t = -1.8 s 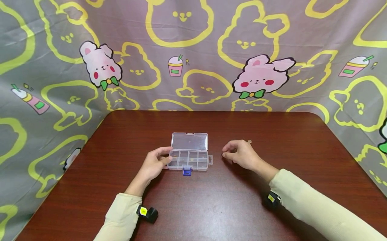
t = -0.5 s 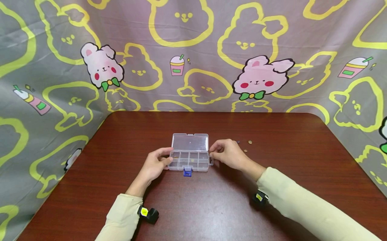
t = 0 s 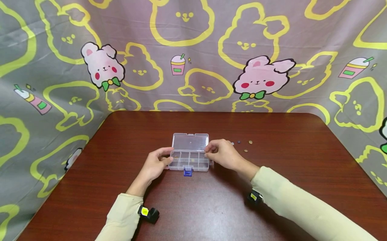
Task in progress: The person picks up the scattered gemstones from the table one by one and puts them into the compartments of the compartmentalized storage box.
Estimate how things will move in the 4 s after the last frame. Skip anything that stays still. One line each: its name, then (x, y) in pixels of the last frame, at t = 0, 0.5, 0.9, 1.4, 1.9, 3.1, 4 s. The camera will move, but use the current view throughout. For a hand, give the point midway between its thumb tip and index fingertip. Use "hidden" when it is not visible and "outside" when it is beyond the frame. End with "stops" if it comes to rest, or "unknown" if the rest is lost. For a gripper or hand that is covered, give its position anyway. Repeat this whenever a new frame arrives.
right hand: (205, 155) (201, 155) (207, 155) (225, 156) (239, 156) (244, 151) (245, 151)

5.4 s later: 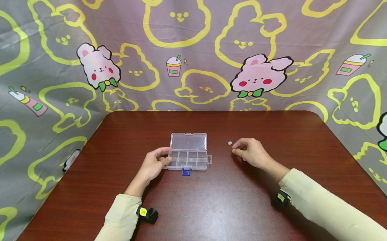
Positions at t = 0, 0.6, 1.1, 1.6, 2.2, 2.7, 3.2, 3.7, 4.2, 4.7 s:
small tan gemstone: (233, 150) (224, 151) (216, 153) (209, 153) (204, 154) (199, 155) (192, 157) (186, 158) (179, 159) (173, 161)
right hand: (233, 151) (224, 153) (216, 154) (210, 155) (204, 156) (199, 157) (192, 159) (186, 160) (178, 162) (172, 163)

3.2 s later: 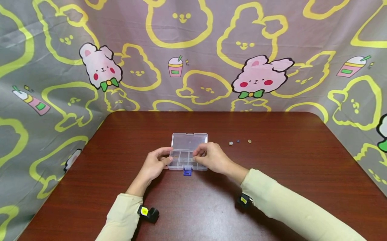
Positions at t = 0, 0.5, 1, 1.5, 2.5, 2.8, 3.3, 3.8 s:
small tan gemstone: (193, 157) (188, 158) (180, 159) (174, 161) hidden hidden hidden hidden
right hand: (193, 159) (187, 160) (180, 162) (174, 163) (183, 159) (198, 154) (226, 151) (245, 146)

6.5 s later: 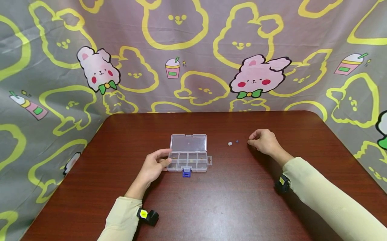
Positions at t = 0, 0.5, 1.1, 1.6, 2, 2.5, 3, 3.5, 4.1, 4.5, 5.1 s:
pale yellow gemstone: (248, 141) (245, 142) (237, 144) (230, 148) (225, 150) (218, 152) (212, 153) (210, 152) (208, 151) (204, 151) (197, 153)
right hand: (250, 142) (247, 142) (238, 146) (232, 149) (226, 152) (219, 153) (212, 155) (211, 154) (208, 153) (204, 154) (197, 156)

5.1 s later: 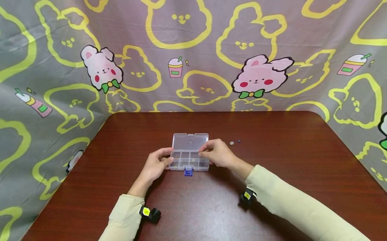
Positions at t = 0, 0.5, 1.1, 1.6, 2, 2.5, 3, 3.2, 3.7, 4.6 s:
pale yellow gemstone: (199, 153) (193, 155) (188, 156) (183, 158) (182, 159) (182, 161) (182, 164) stops
right hand: (199, 155) (193, 157) (188, 159) (183, 160) (182, 161) (182, 160) (188, 158) (195, 155) (213, 150) (229, 147)

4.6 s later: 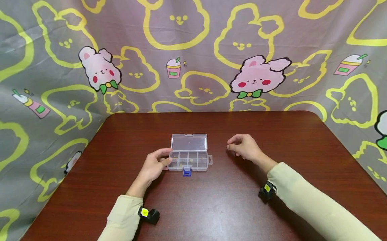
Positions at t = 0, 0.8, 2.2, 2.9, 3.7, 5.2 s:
whitish round gemstone: hidden (229, 144) (228, 144) (225, 147) (220, 152) (205, 155)
right hand: (228, 147) (229, 143) (228, 145) (225, 148) (220, 153) (204, 156)

